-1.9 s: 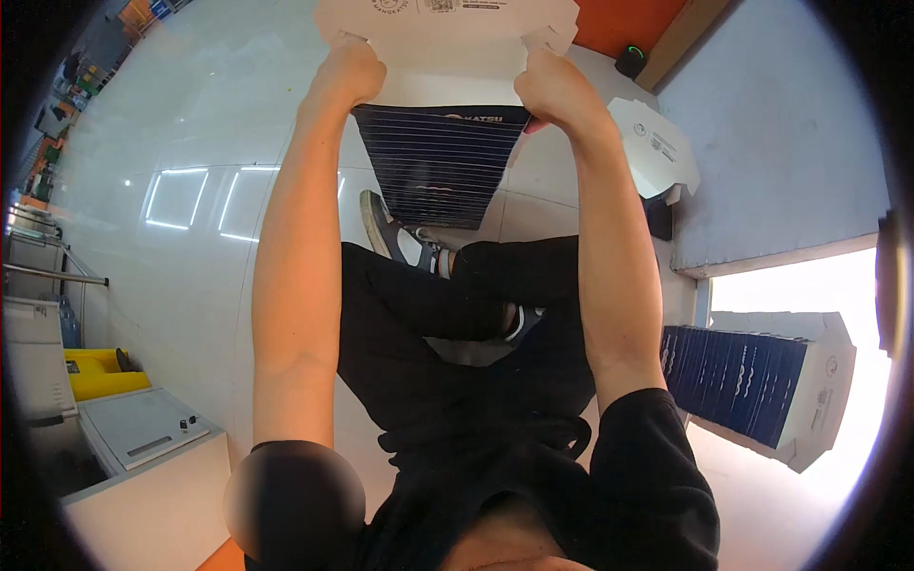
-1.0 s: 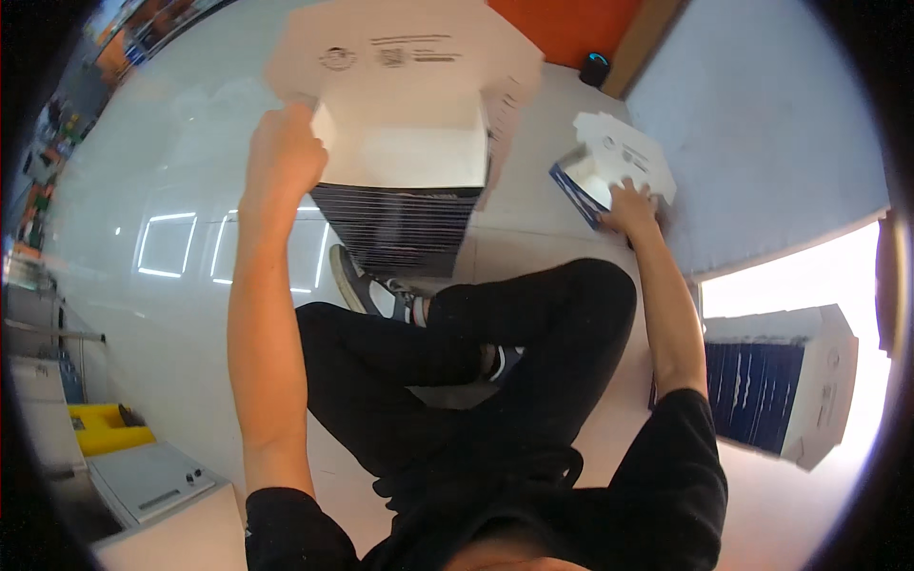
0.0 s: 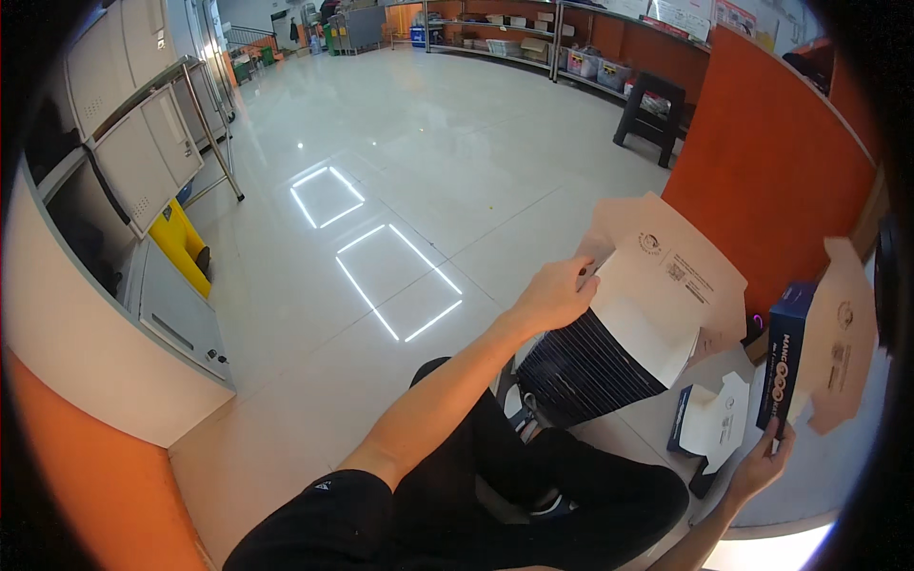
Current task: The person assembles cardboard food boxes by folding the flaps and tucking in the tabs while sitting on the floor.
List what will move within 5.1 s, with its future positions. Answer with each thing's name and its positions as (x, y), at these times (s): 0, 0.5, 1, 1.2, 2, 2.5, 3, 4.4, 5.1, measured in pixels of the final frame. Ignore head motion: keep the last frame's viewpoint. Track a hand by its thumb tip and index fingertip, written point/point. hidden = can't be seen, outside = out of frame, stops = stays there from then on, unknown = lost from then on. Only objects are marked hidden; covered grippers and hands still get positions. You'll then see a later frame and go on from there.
navy and white cardboard food box: (811, 350) (801, 371) (806, 374) (772, 397) (670, 278) (674, 276) (677, 274) (672, 262) (677, 277)
left hand: (596, 279)/(587, 259) (608, 284)/(602, 263) (608, 292)/(599, 263) (610, 290)/(600, 261) (585, 284)/(593, 269) (579, 286)/(591, 268) (596, 278)/(595, 257) (670, 347)/(704, 342) (659, 346)/(689, 352)
right hand: (774, 423)/(777, 421) (760, 443)/(765, 441) (780, 433)/(779, 415) (770, 447)/(770, 435) (682, 361)/(697, 354) (683, 360)/(695, 352) (677, 357)/(687, 345) (686, 346)/(691, 331) (677, 362)/(680, 356)

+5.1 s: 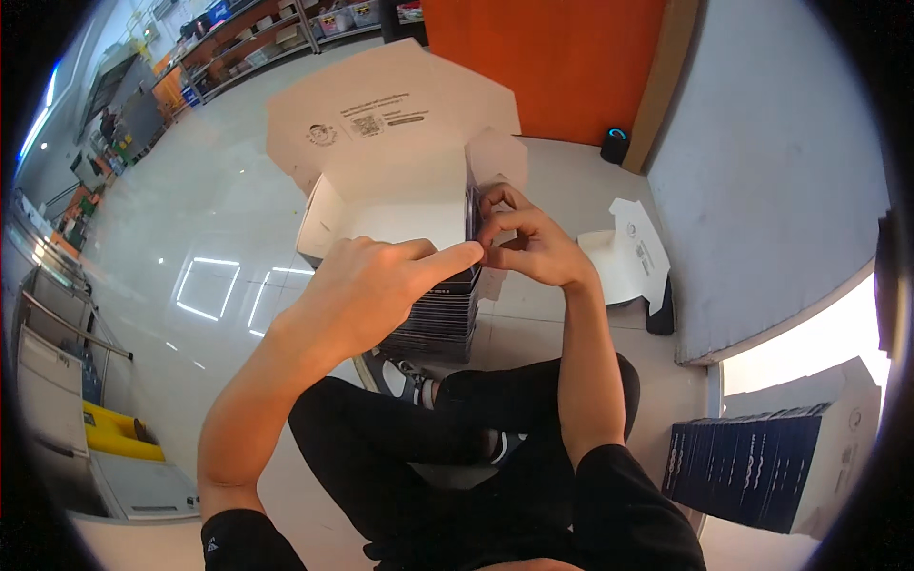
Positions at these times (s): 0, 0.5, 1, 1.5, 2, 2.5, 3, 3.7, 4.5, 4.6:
navy and white cardboard food box: (396, 188) (387, 195) (380, 186) (396, 186) (395, 210) (397, 204) stops
navy and white cardboard food box: (626, 261) (626, 261) (626, 261) (626, 261) (626, 261) (626, 261) (626, 261) (623, 255) (573, 108) (462, 171)
left hand: (422, 271)/(466, 252) (462, 279)/(479, 257) (445, 191)/(445, 175) (466, 207)/(474, 197) (348, 185)/(334, 168) (316, 208)/(319, 197) (321, 206)/(319, 196) (299, 200)/(332, 208) (324, 220)/(347, 195) (320, 221)/(339, 196)
right hand: (478, 262)/(482, 251) (479, 258)/(477, 244) (469, 239)/(473, 232) (482, 223)/(487, 203) (478, 203)/(489, 218) (491, 199)/(502, 223) (479, 200)/(490, 222) (594, 295)/(603, 292) (596, 293)/(579, 265) (552, 270)/(542, 256)

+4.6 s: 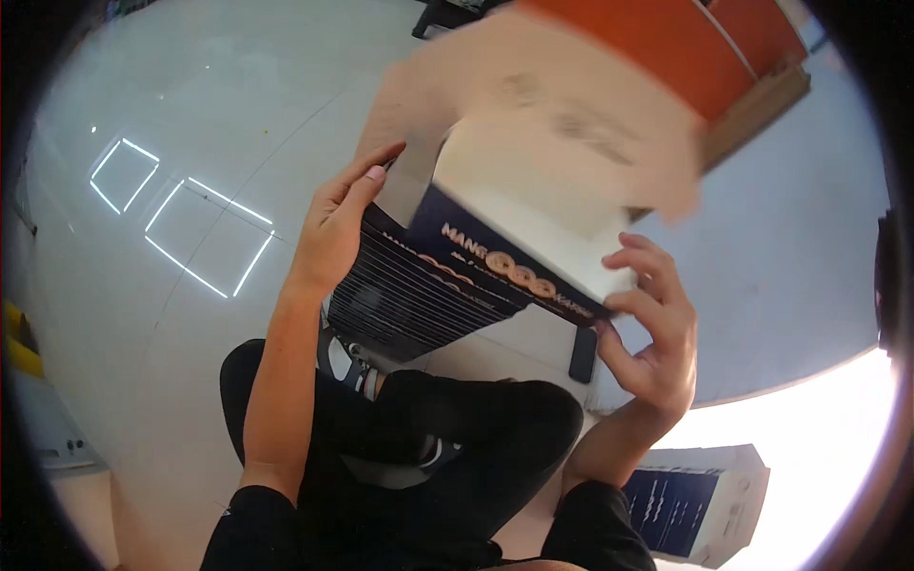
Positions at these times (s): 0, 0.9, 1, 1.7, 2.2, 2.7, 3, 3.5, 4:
navy and white cardboard food box: (536, 193) (496, 169) (493, 171) (501, 160) (488, 146) (480, 154) (503, 173) (540, 188) (539, 189)
left hand: (375, 167)/(401, 148) (409, 194)/(400, 134) (406, 207)/(400, 143) (541, 258)/(590, 239) (533, 263)/(558, 244) (521, 255)/(544, 243) (498, 252)/(536, 246) (542, 201)/(558, 205) (522, 220)/(534, 222)
right hand: (610, 324)/(616, 312) (546, 280)/(556, 242) (537, 276)/(549, 232) (515, 264)/(573, 218) (513, 280)/(532, 261) (503, 278)/(528, 256) (509, 290)/(535, 271) (509, 294)/(529, 273) (526, 249)/(531, 243)

